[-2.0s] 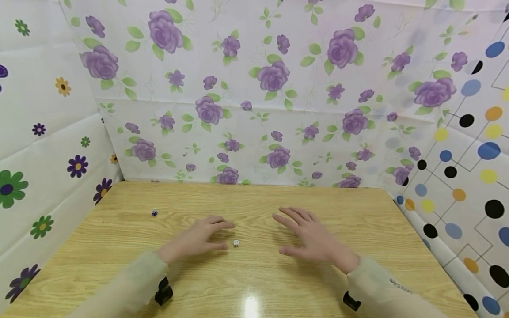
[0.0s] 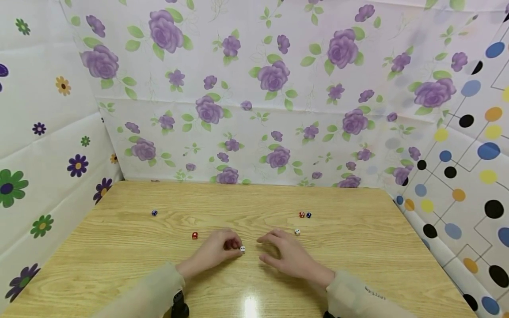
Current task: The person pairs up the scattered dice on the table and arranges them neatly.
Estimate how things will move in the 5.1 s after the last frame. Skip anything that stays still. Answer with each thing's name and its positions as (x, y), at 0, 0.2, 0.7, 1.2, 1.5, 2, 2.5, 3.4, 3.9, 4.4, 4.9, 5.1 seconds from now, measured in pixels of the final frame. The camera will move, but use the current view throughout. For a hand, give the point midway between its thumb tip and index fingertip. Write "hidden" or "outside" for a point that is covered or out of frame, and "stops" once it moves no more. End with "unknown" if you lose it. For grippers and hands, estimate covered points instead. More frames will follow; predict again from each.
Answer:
white die: (243, 250) (245, 253) (249, 262) (250, 266) stops
white die: (297, 231) (297, 231) (297, 231) (297, 231) (297, 231) (297, 231) (297, 231) (297, 231) (297, 232) (296, 233) (289, 239) (285, 242)
left hand: (240, 249) (242, 252) (245, 261) (246, 266) stops
right hand: (255, 246) (256, 248) (252, 259) (251, 265) (251, 265) (251, 266) (254, 260) (288, 224) (293, 229) (292, 232) (285, 238) (280, 242)

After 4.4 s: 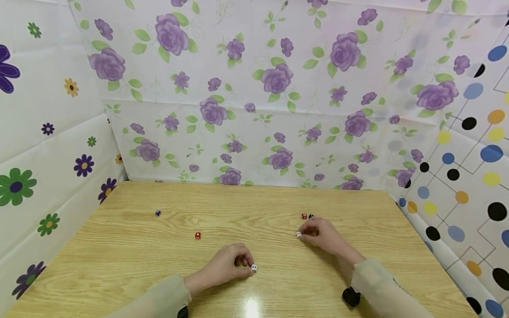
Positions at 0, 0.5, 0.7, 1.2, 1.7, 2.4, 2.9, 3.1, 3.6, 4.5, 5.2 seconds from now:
white die: (299, 234) (291, 240) (287, 243) (279, 252) (274, 258) (268, 264) (265, 267) stops
right hand: (294, 233) (287, 239) (283, 243) (275, 252) (270, 258) (265, 263) (262, 267) stops

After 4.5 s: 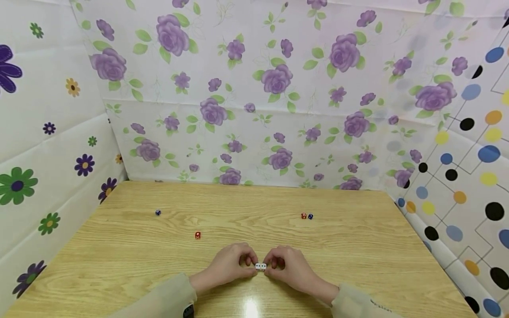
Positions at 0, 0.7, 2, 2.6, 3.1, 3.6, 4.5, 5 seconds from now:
red die: (198, 235) (198, 235) (198, 235) (198, 234) (199, 234) (204, 233) (239, 240) (248, 243)
left hand: (254, 266) (254, 266) (199, 233) (197, 233) (198, 232) (203, 233) (237, 239) (245, 242)

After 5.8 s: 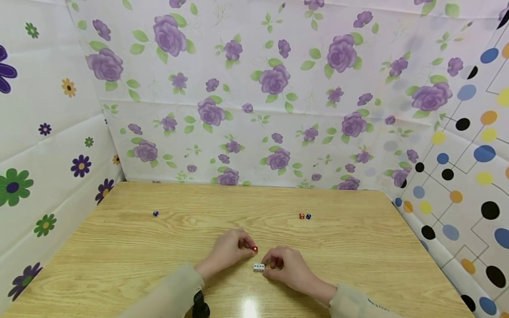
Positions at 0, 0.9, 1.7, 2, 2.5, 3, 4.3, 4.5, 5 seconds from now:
red die: (301, 216) (301, 216) (301, 216) (301, 216) (301, 216) (301, 216) (298, 218) (295, 221) (284, 232)
right hand: (259, 267) (259, 267) (259, 267) (259, 267) (260, 263) (283, 215) (294, 216) (290, 219) (280, 229)

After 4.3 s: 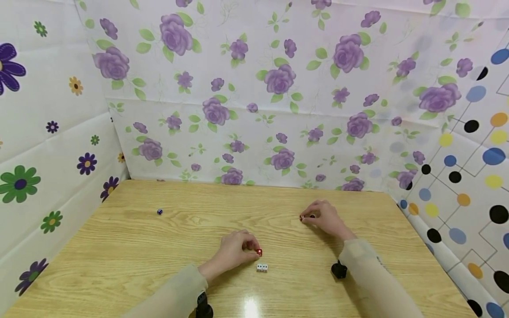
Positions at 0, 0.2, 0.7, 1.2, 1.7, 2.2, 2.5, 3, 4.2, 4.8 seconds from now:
red die: (301, 218) (298, 221) (288, 232) (283, 239) (279, 244) (273, 249) (269, 251) (266, 252) stops
right hand: (297, 217) (293, 220) (283, 230) (278, 238) (275, 243) (269, 248) (265, 250) (261, 252) stops

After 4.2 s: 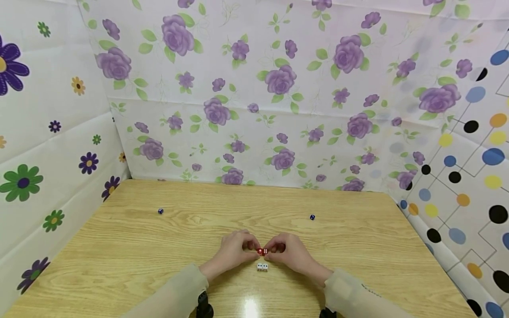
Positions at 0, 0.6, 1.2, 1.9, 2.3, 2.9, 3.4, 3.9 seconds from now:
left hand: (257, 251) (258, 251) (258, 251) (258, 251) (258, 251) (236, 243) (185, 203) (165, 203)

